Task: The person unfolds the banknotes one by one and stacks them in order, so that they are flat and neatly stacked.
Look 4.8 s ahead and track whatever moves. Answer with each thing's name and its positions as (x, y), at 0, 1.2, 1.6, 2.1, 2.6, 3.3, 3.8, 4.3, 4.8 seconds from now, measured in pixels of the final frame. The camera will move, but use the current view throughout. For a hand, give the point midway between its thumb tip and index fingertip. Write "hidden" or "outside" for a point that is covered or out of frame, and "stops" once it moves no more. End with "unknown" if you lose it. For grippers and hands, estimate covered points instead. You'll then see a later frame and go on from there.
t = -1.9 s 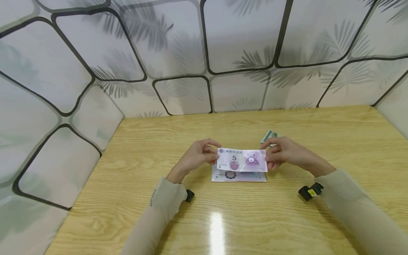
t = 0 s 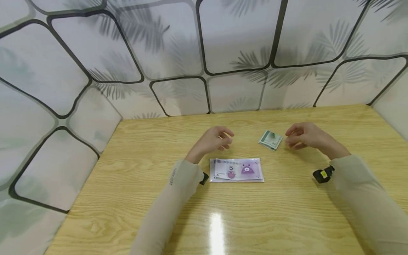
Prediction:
green 2 banknote: (270, 140) (270, 140) (270, 140) (272, 140) (275, 137) (272, 138) (276, 134) (267, 127) (262, 131)
left hand: (233, 139) (254, 134) (262, 136) (266, 139) (269, 138) (268, 131) (260, 119) (248, 119) (240, 123)

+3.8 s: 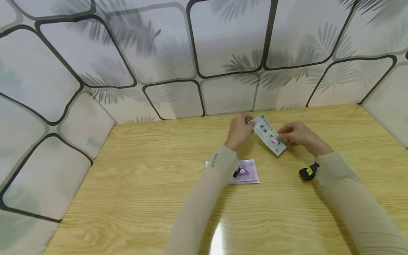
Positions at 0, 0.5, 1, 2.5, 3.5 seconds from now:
green 2 banknote: (270, 135) (261, 128) (256, 133) (240, 142) (236, 154)
left hand: (254, 120) (242, 121) (234, 124) (218, 139) (213, 150)
right hand: (277, 135) (277, 133) (275, 132) (261, 136) (255, 146)

